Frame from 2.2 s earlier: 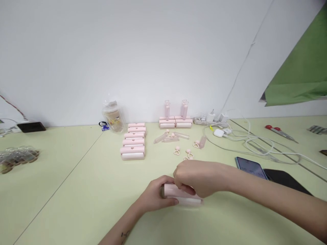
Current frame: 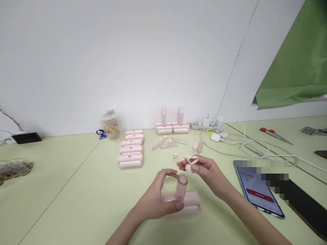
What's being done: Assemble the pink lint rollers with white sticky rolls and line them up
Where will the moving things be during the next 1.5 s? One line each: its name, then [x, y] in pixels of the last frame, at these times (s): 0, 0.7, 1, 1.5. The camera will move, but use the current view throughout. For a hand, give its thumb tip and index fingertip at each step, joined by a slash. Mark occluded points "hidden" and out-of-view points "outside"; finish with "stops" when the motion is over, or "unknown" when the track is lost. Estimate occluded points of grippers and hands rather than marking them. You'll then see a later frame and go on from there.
pink heart-shaped end cap: [191, 162] [188, 174] stops
left hand: [182, 208]/[177, 174] [174, 172]/[196, 184] [173, 171]/[195, 176] [175, 170]/[194, 184]
right hand: [188, 165]/[183, 166] [181, 179]/[177, 182] [181, 176]/[178, 180] [182, 176]/[180, 180]

